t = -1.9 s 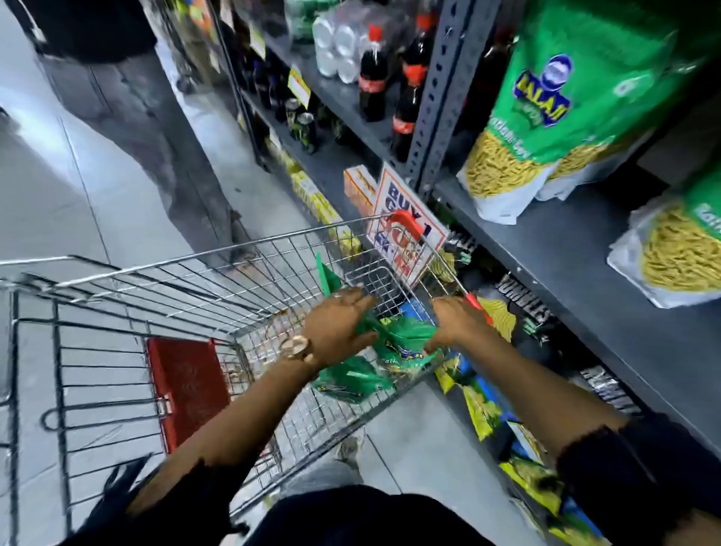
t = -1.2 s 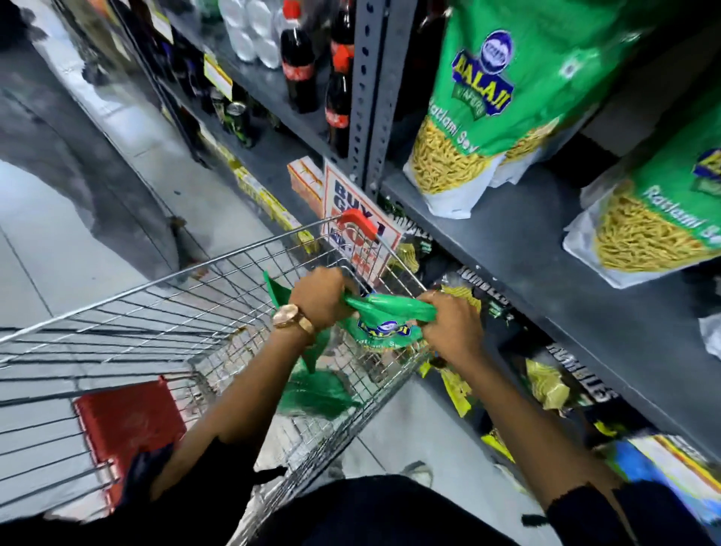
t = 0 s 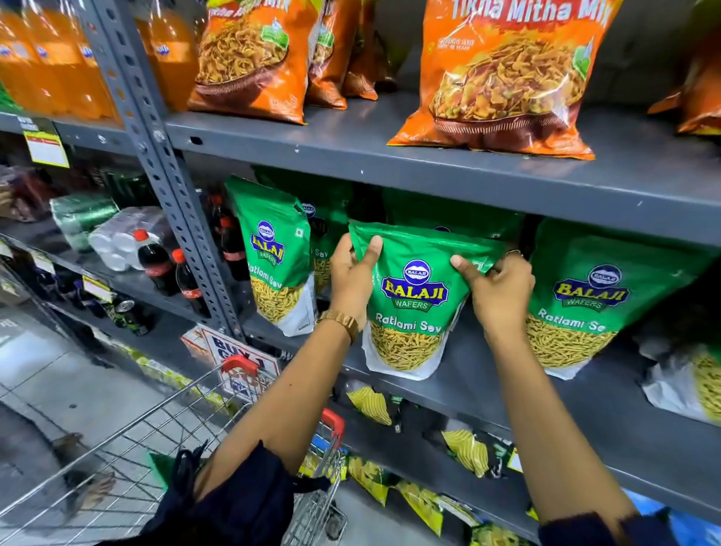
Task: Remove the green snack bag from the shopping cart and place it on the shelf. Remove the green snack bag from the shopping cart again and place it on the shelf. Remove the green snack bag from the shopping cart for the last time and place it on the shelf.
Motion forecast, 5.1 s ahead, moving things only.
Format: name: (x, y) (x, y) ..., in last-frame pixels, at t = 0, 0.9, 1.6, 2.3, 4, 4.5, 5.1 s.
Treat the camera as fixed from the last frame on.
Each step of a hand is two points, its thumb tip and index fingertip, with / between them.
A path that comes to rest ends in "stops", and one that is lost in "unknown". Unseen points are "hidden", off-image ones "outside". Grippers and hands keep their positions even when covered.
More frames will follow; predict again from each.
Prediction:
green Balaji Ratlami Sev bag: hidden outside outside (309, 406) (596, 350) stops
left hand: (377, 243)/(376, 240) outside outside (248, 394)/(236, 363) (316, 399)/(327, 403) (116, 534)/(120, 520) (181, 490)/(183, 475)
right hand: (450, 255)/(488, 276) outside/(246, 524) (224, 538)/(220, 526) (370, 388)/(370, 379) (384, 423)/(390, 392) outside/(235, 518) (226, 502)/(240, 488)

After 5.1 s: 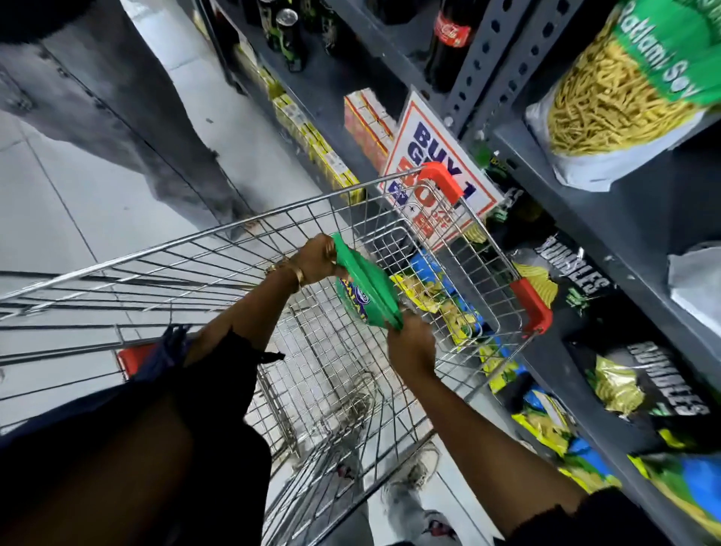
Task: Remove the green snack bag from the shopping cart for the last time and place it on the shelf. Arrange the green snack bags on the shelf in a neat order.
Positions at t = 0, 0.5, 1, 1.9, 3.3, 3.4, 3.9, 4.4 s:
green Balaji Ratlami Sev bag: (365, 286) (428, 292) outside outside outside stops
left hand: (342, 282)/(342, 266) (401, 279)/(404, 278) outside unknown
right hand: (390, 322)/(400, 312) (490, 306)/(491, 293) outside unknown

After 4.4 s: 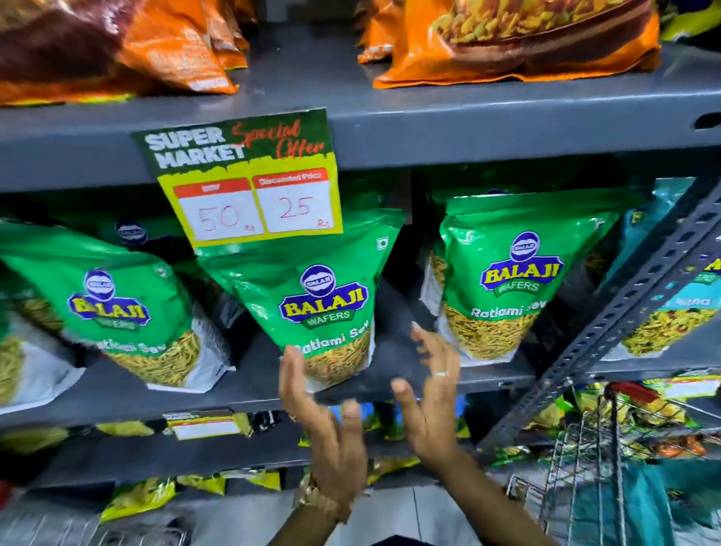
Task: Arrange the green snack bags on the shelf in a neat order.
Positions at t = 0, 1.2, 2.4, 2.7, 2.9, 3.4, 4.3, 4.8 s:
green Balaji Ratlami Sev bag: (126, 312) (126, 312) (164, 305) stops
left hand: (351, 392)/(305, 346) (268, 324)/(295, 311) (102, 324)/(160, 318) (91, 323)/(158, 318) (47, 356)/(80, 334) outside outside outside
right hand: (399, 369)/(411, 321) (361, 306)/(377, 285) (152, 327)/(185, 316) (141, 327)/(196, 311) (160, 343)/(231, 318) outside/(72, 314) outside outside

